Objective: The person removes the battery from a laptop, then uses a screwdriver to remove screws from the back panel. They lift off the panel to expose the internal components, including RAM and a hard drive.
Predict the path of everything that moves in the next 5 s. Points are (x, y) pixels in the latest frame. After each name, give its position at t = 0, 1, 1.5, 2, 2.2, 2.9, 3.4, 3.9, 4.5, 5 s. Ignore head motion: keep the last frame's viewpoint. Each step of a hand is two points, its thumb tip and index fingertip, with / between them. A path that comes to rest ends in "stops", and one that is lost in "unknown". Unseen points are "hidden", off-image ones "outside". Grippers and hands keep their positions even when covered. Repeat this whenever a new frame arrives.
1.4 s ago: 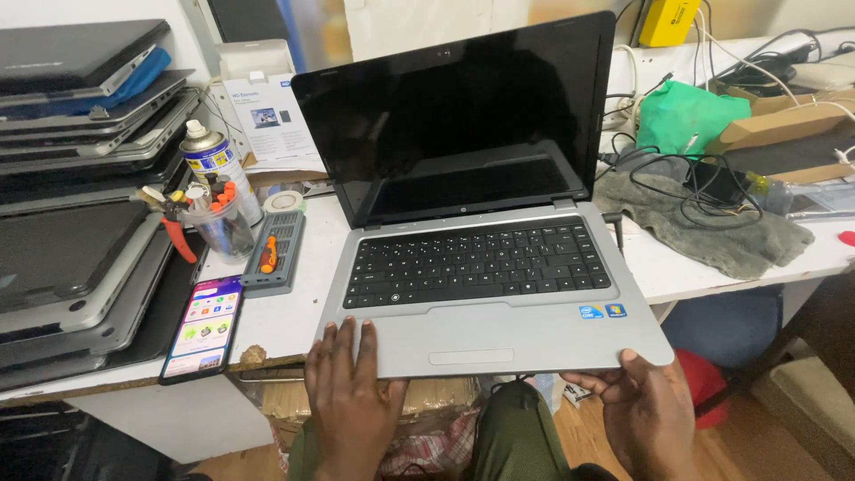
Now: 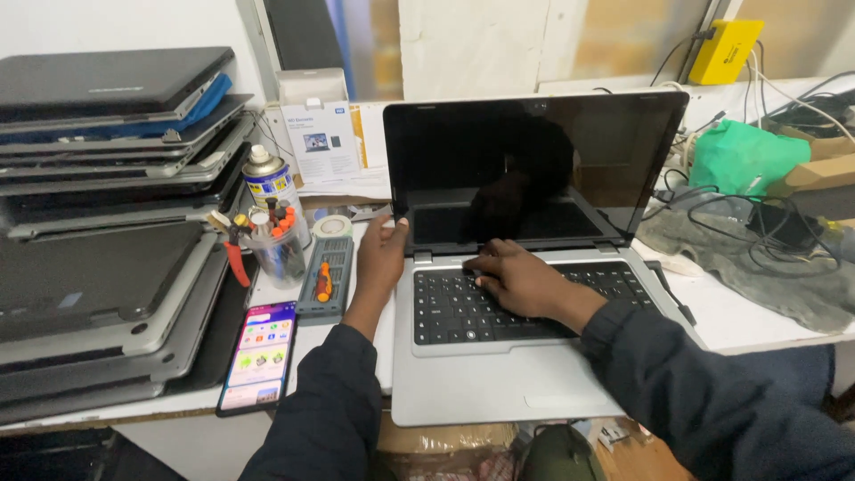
left hand: (403, 220)/(388, 216) (408, 242)/(392, 227) (447, 371)/(437, 329) (438, 381)/(432, 339) (439, 397)/(429, 347) (408, 429)/(424, 372) (408, 430)/(421, 386) (394, 431)/(411, 388) (450, 417)/(432, 361) (467, 412)/(449, 360)
right hand: (478, 280)/(468, 268) (465, 274)/(455, 268) (471, 275)/(457, 263) (601, 360)/(592, 320) (611, 376)/(601, 337) (650, 352)/(656, 338) (652, 357)/(662, 338) (638, 354)/(655, 333) (582, 331)/(584, 301) (596, 337)/(594, 311)

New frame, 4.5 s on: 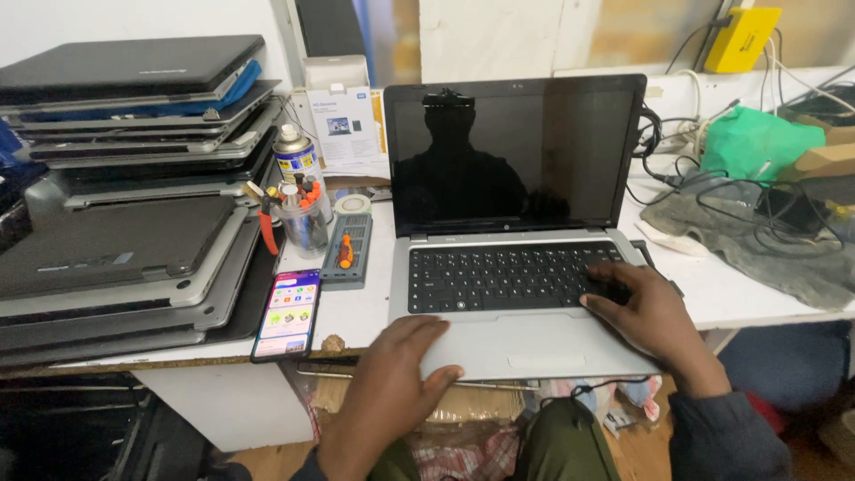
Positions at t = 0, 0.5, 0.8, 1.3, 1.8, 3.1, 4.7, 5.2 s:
left hand: (458, 369)/(443, 320) (474, 363)/(459, 320) (473, 362)/(458, 319) (473, 363)/(459, 321) (474, 363)/(458, 319) (470, 260)/(457, 219) (451, 250)/(438, 213) (450, 250)/(444, 235)

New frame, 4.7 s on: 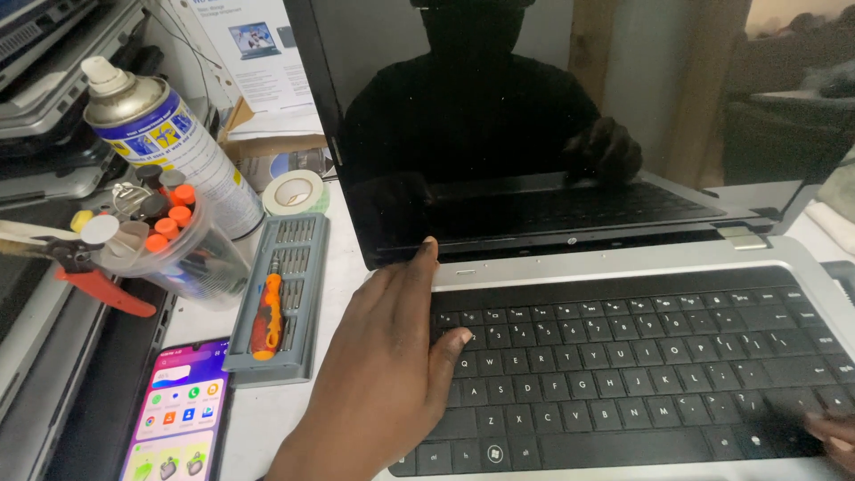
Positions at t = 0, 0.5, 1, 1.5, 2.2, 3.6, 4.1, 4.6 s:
black charger cable with plug: (843, 277) (843, 277) (843, 277) (843, 277) (843, 277) outside hidden hidden
left hand: (461, 328)/(431, 244) (458, 332)/(446, 286) (458, 337)/(446, 289) (460, 345)/(451, 289) outside/(463, 375) outside/(454, 400) outside/(448, 409) outside/(443, 425)

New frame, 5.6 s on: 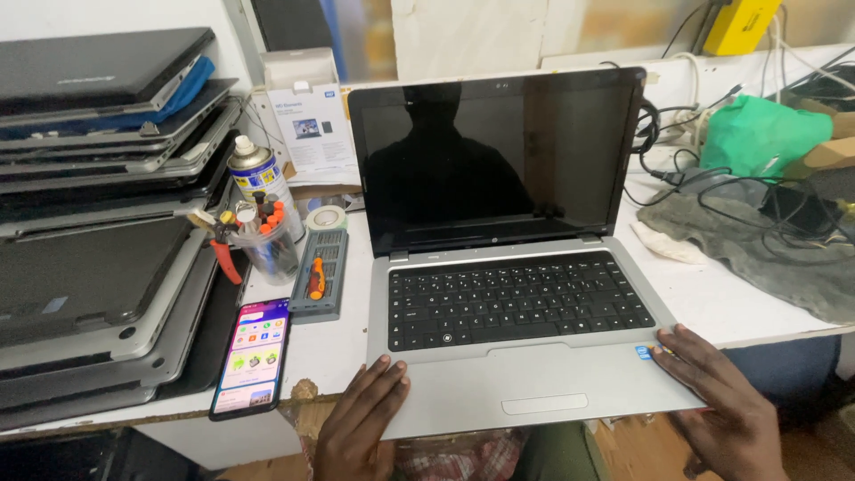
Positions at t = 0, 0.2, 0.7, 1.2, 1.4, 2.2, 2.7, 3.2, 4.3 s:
silver and black HP laptop: (505, 257) (504, 268) (508, 322) (511, 325) (510, 328) (548, 292) (517, 257) (495, 257) (502, 295)
left hand: (390, 427)/(408, 381) (382, 420)/(407, 393) (389, 474)/(386, 454) (367, 464)/(363, 421) (359, 470)/(359, 414) (356, 312)/(315, 241) (357, 215)/(333, 167) (380, 238)/(328, 201) (421, 286)/(358, 252)
right hand: (671, 395)/(659, 357) (692, 396)/(683, 355) (781, 430)/(771, 377) (765, 381)/(760, 340) (777, 380)/(762, 323) (782, 247)/(804, 163) (691, 168)/(699, 112) (620, 169)/(631, 133) (573, 226)/(584, 230)

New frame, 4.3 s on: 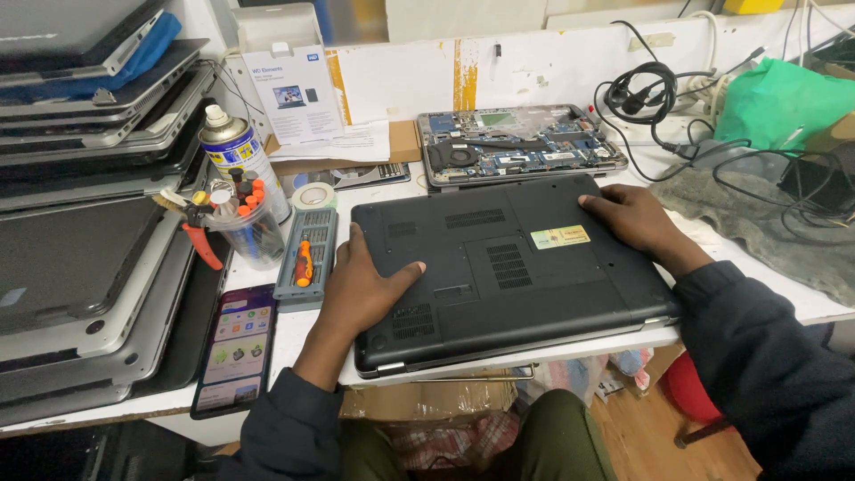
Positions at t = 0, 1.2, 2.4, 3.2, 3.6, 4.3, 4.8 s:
long black laptop battery: (534, 318) (515, 317) (515, 317) (524, 310) (523, 328) (719, 230) (696, 235)
left hand: (420, 261)/(352, 226) (475, 361)/(458, 297) (439, 353)/(457, 286) (439, 356)/(452, 279) (440, 356)/(454, 271) (450, 356)/(448, 275) (445, 350)/(425, 291)
right hand: (581, 197)/(591, 200) (543, 351)/(536, 294) (560, 342)/(569, 271) (551, 344)/(548, 285) (560, 349)/(559, 312) (733, 266)/(726, 210) (691, 255)/(710, 218)

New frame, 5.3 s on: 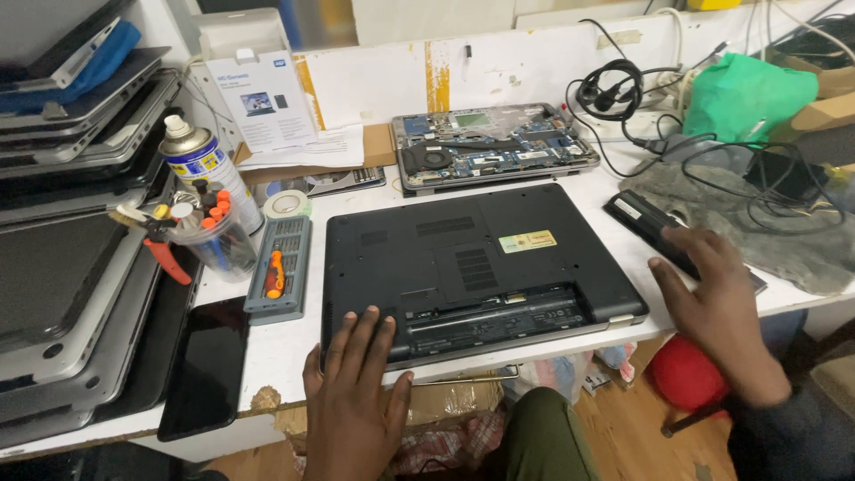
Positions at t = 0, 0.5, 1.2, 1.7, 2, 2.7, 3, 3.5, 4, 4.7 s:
orange and red screwdriver: (274, 275) (274, 275) (285, 272) (384, 261) (451, 254) (460, 218) (494, 185) (487, 201) stops
gray screwdriver bit tray: (279, 265) (279, 265) (279, 265) (279, 265) (279, 265) (285, 242) (411, 246) stops
left hand: (408, 375)/(393, 320) (405, 398)/(390, 337) (279, 299)/(292, 285) (448, 378)/(460, 381) (377, 298)/(373, 257) (308, 277)/(244, 236) (377, 293)/(374, 203) (377, 286)/(393, 206) (370, 290)/(387, 209) (374, 289)/(387, 225)
right hand: (657, 268)/(663, 238) (620, 330)/(619, 293) (642, 335)/(652, 314) (465, 366)/(442, 331) (445, 267)/(434, 248) (441, 240)/(431, 227) (461, 197)/(463, 175) (463, 223)/(457, 198) stops

